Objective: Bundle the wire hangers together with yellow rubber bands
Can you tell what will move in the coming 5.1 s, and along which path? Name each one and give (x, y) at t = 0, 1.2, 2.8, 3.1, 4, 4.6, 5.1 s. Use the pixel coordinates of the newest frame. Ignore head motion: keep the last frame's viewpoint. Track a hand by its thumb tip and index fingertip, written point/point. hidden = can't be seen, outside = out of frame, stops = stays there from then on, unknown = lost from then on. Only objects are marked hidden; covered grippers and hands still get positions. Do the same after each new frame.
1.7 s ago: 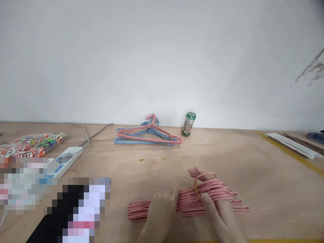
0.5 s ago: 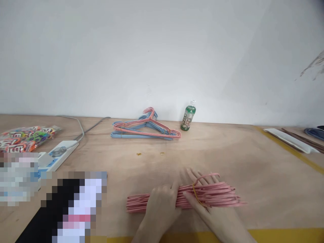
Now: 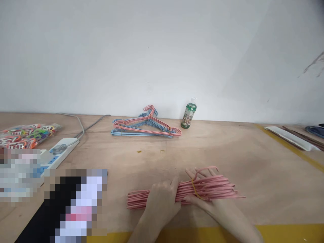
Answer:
bundle of pink wire hangers: (188, 190) (188, 189) (193, 194) (197, 186) (194, 183) (191, 182) (191, 182)
yellow rubber band: (194, 187) (193, 185) (196, 187) (193, 180) (191, 175) (189, 172) (189, 172)
yellow rubber band: (163, 151) (163, 151) (163, 151) (163, 151) (174, 164) (179, 166) (167, 170)
left hand: (171, 200)/(175, 191) (171, 198)/(176, 190) (175, 200)/(181, 191) (178, 191)/(177, 170) (179, 162)/(175, 166) (182, 163)/(177, 163) (174, 172)/(172, 177)
right hand: (189, 197)/(187, 180) (196, 196)/(191, 181) (188, 186)/(191, 184) (188, 182)/(192, 183) (185, 172)/(182, 168) (183, 171)/(181, 172) (184, 171)/(184, 174)

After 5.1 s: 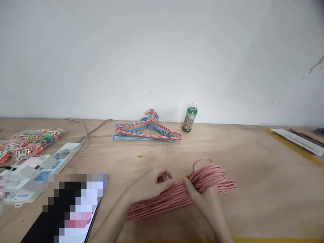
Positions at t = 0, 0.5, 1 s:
yellow rubber band: (168, 176) (149, 174) (126, 207)
left hand: (175, 178)/(173, 183) (152, 170)/(154, 181) (124, 218)/(126, 197)
right hand: (186, 177)/(186, 180) (190, 186)/(193, 182) unknown

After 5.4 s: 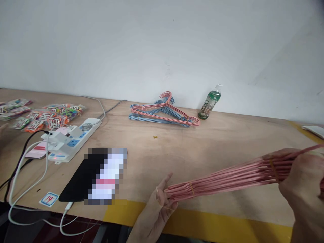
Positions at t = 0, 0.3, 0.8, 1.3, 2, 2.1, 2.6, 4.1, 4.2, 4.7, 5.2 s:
bundle of pink wire hangers: (256, 173) (257, 180) (257, 186) (255, 176) (258, 182) (256, 184) (258, 186) (232, 187) stops
yellow rubber band: (273, 169) (278, 179) (265, 194) (250, 167) (245, 164) (243, 165) hidden hidden hidden hidden (211, 162)
yellow rubber band: (192, 190) (188, 196) (179, 192) (179, 190) (180, 187) (182, 191) (186, 191) (173, 190) stops
yellow rubber band: (155, 137) (155, 137) (155, 137) (155, 137) (155, 137) (155, 137) (155, 137) (154, 135) (153, 134) (181, 154) (186, 167)
left hand: (160, 186)/(171, 174) (157, 185)/(170, 173) (178, 185)/(175, 180) (191, 197)/(183, 188) (170, 194)/(173, 175) (176, 196)/(177, 182) (185, 201)/(185, 171) (175, 210)/(167, 175) (172, 203)/(163, 173) (179, 155)/(178, 155) (178, 159)/(178, 164)

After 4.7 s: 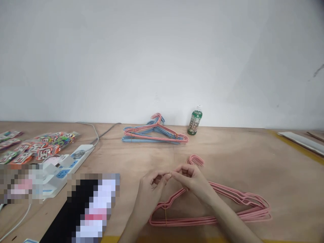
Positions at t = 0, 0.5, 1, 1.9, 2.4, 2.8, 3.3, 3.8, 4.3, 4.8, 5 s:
bundle of pink wire hangers: (207, 201) (207, 201) (207, 201) (210, 199) (205, 197) (185, 198) (192, 186) (181, 185) (183, 184) stops
yellow rubber band: hidden (197, 178) (197, 178) (197, 179) (197, 179) (179, 178) (185, 183) (177, 176) (172, 171) (167, 166) (168, 168)
yellow rubber band: (166, 215) (166, 215) (166, 215) hidden hidden hidden hidden (140, 192) (138, 191) stops
yellow rubber band: (170, 174) (175, 186) (175, 180) (190, 180) (278, 221) (246, 197) (244, 191) (238, 191) (241, 193) (266, 205) (255, 207)
left hand: (169, 175)/(169, 175) (167, 180)/(169, 185) (164, 177)/(166, 182) (183, 202)/(191, 193) (174, 193)/(181, 188) (155, 193)/(163, 189) (159, 192)/(168, 182) (193, 210)/(198, 202) (219, 198)/(224, 183) (213, 190)/(218, 180) (215, 192)/(220, 182)
right hand: (171, 172)/(172, 178) (183, 185)/(184, 188) (188, 179)/(186, 181) (185, 177)/(184, 167) (267, 223)/(271, 214) (245, 198)/(239, 189) (242, 184)/(232, 180) (232, 185)/(228, 185) (235, 187)/(231, 185) (260, 212)/(246, 188) (244, 216)/(237, 185)

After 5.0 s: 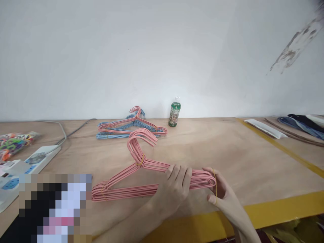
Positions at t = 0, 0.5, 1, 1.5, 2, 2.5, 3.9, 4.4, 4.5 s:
bundle of pink wire hangers: (147, 175) (147, 177) (147, 177) (147, 173) (144, 172) (139, 169) (145, 176) (148, 177) (149, 178)
yellow rubber band: (141, 162) (143, 164) (143, 165) (143, 159) (139, 158) (134, 154) (142, 162) (146, 164) (148, 166)
yellow rubber band: (105, 190) (104, 191) (104, 191) (103, 189) (102, 190) (96, 191) (101, 191) (103, 191) (104, 192)
yellow rubber band: (216, 187) (207, 193) (201, 191) (198, 188) (191, 187) hidden (194, 182) (194, 187) hidden
left hand: (184, 179)/(190, 169) (189, 185)/(198, 173) (196, 190)/(198, 181) (188, 184)/(191, 174) (183, 180)/(190, 169) (175, 174)/(182, 162) (183, 181)/(188, 175) (186, 184)/(190, 179) (187, 187)/(192, 180)
right hand: (207, 195)/(205, 170) (198, 199)/(192, 175) (196, 208)/(193, 187) (194, 193)/(190, 174) (193, 199)/(190, 210) (219, 190)/(218, 201) (197, 185)/(188, 181) (191, 192)/(195, 186) (193, 194)/(197, 188)

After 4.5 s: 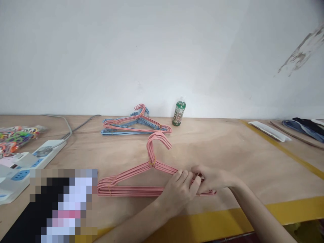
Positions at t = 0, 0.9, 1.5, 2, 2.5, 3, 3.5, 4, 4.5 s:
bundle of pink wire hangers: (154, 175) (156, 175) (158, 179) (158, 179) (159, 176) (159, 178) (159, 179) (199, 163) (208, 164)
yellow rubber band: (153, 163) (156, 159) (159, 162) (159, 161) (160, 160) (160, 161) (160, 162) (199, 148) (209, 150)
left hand: (193, 185)/(197, 179) (189, 188)/(198, 172) (200, 210)/(196, 173) (127, 177)/(127, 181) (135, 174)/(133, 179) (138, 175)/(136, 179) (129, 174)/(128, 173) (119, 192)/(119, 185) (124, 191)/(123, 180)
right hand: (199, 192)/(202, 187) (193, 192)/(189, 190) (208, 182)/(204, 178) (200, 182)/(203, 188) (199, 176)/(201, 181) (197, 176)/(197, 179) (181, 172)/(181, 173) (210, 164)/(206, 166) unknown

